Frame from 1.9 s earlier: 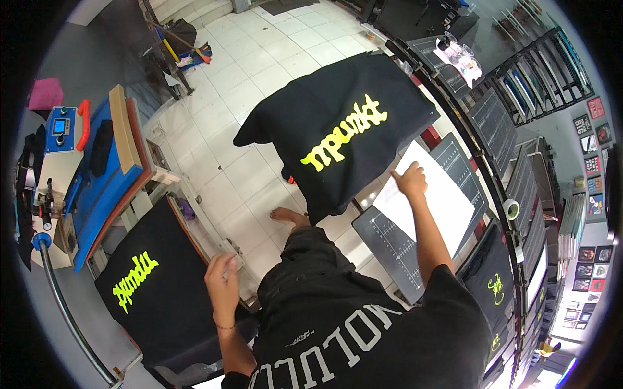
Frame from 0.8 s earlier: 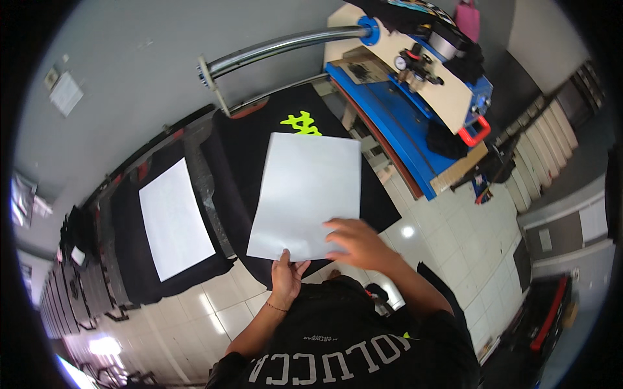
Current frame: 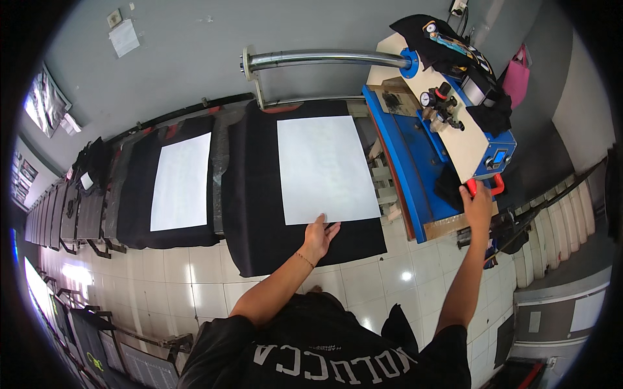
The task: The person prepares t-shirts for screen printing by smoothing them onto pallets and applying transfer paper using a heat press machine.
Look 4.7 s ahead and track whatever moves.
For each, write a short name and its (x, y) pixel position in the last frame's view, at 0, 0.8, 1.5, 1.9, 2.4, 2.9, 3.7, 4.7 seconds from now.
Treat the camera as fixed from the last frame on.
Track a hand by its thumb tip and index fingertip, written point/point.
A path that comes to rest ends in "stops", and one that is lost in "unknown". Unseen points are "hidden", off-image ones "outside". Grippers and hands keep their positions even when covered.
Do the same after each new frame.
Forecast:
white transfer paper sheet: (326, 170) (385, 157) hidden hidden hidden hidden hidden hidden
white transfer paper sheet: (181, 183) (181, 183) (181, 183) (181, 183) (181, 183) (277, 158) (295, 119) (332, 14)
left hand: (323, 215)/(329, 215) (466, 205)/(463, 173) (471, 211)/(465, 172) (375, 194)/(374, 185) (256, 221)/(256, 222) (242, 223)/(244, 223) (288, 197)/(274, 178) (294, 129)/(288, 117)
right hand: (465, 189)/(474, 184) (495, 183)/(508, 168) (497, 185)/(507, 168) (499, 185)/(509, 167) (407, 193)/(404, 182) (265, 219)/(262, 201) (326, 107)/(334, 110) (506, 67)/(505, 63)

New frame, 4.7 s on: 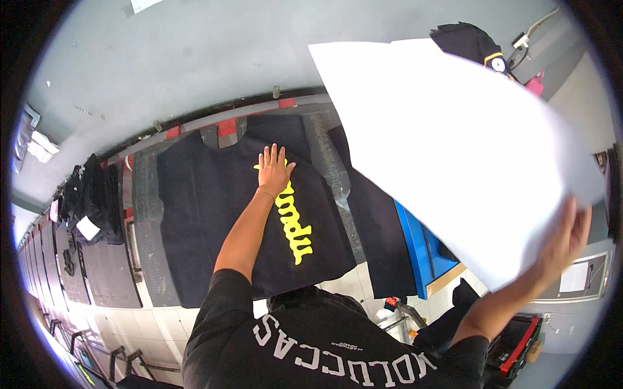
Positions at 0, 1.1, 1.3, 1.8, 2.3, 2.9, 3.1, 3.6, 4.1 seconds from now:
white transfer paper sheet: (458, 151) (456, 351) (435, 365) outside outside stops
black t-shirt with neon lettering: (380, 233) (380, 233) (380, 233) (380, 233) (380, 233) (380, 233) (380, 233) (385, 234) (396, 242)
left hand: (292, 164)/(282, 148) (302, 127)/(298, 115) (320, 168)/(314, 152) (328, 244)/(320, 225) (344, 260)/(334, 242) (351, 259)/(337, 246) (351, 256)/(335, 248) (360, 273)/(355, 274) (350, 284)/(346, 287)
right hand: (570, 205)/(570, 192) (501, 376)/(501, 373) outside outside (492, 292)/(494, 287) (494, 247)/(495, 253) (491, 252)/(494, 255) (491, 250)/(493, 252) (494, 247)/(493, 248)

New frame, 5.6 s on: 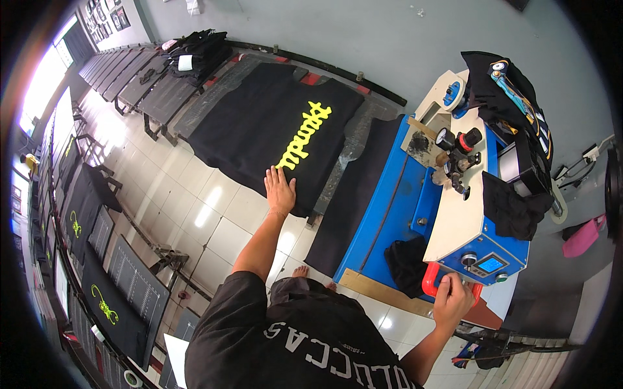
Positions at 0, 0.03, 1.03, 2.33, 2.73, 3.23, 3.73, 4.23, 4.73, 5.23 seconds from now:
white transfer paper sheet: hidden hidden hidden (433, 218) (429, 215) (430, 213) (435, 210) (437, 197) (370, 84) (309, 18)
black t-shirt with neon lettering: (355, 199) (355, 199) (357, 193) (409, 218) (407, 212) (402, 207) (392, 201) (363, 180) (296, 101) (276, 38)
blue and cream heat press head with red handle: (453, 202) (453, 202) (460, 218) (521, 248) (526, 241) stops
left hand: (294, 180)/(279, 167) (294, 179)/(279, 167) (306, 235)/(305, 243) (293, 214)/(301, 211) (288, 208)/(295, 205) (293, 206)/(303, 202) (306, 204)/(314, 205) (239, 131)/(249, 119) (203, 24)/(208, 25) (163, 31)/(171, 26)
right hand: (446, 276)/(446, 282) (446, 276)/(446, 282) (437, 282)/(439, 296) (503, 295)/(516, 296) (491, 288)/(503, 286) (432, 299)/(424, 300) (444, 299)/(444, 299) (539, 272)/(542, 267) (437, 38)/(434, 39) (424, 56)/(426, 55)

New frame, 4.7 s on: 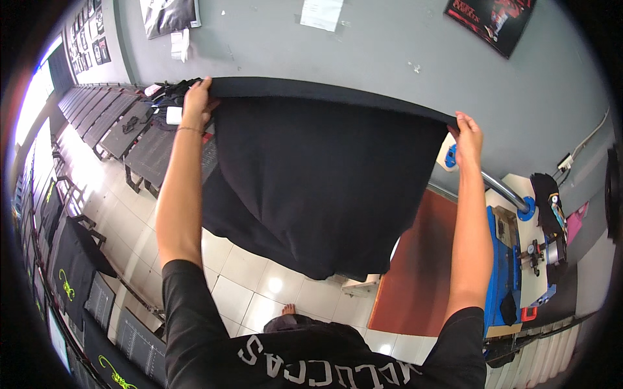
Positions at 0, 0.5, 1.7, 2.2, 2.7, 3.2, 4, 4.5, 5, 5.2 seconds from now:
white transfer paper sheet: (408, 168) (332, 82) (302, 211) (328, 207) stops
black t-shirt with neon lettering: (316, 175) (294, 105) (270, 199) (453, 273) stops
black t-shirt with neon lettering: hidden hidden hidden outside outside outside outside (529, 356) (494, 209) (491, 236)
left hand: (205, 76)/(209, 78) (158, 82)/(167, 76) (185, 222)/(188, 224) (281, 205)/(282, 199) (422, 370)/(419, 370) outside (418, 373)/(397, 386) (469, 274)/(476, 271) (437, 71)/(437, 73) (413, 168)/(409, 154)
right hand: (461, 113)/(456, 112) (474, 158)/(470, 152) (319, 288)/(320, 286) (397, 331)/(391, 328) outside outside outside unknown

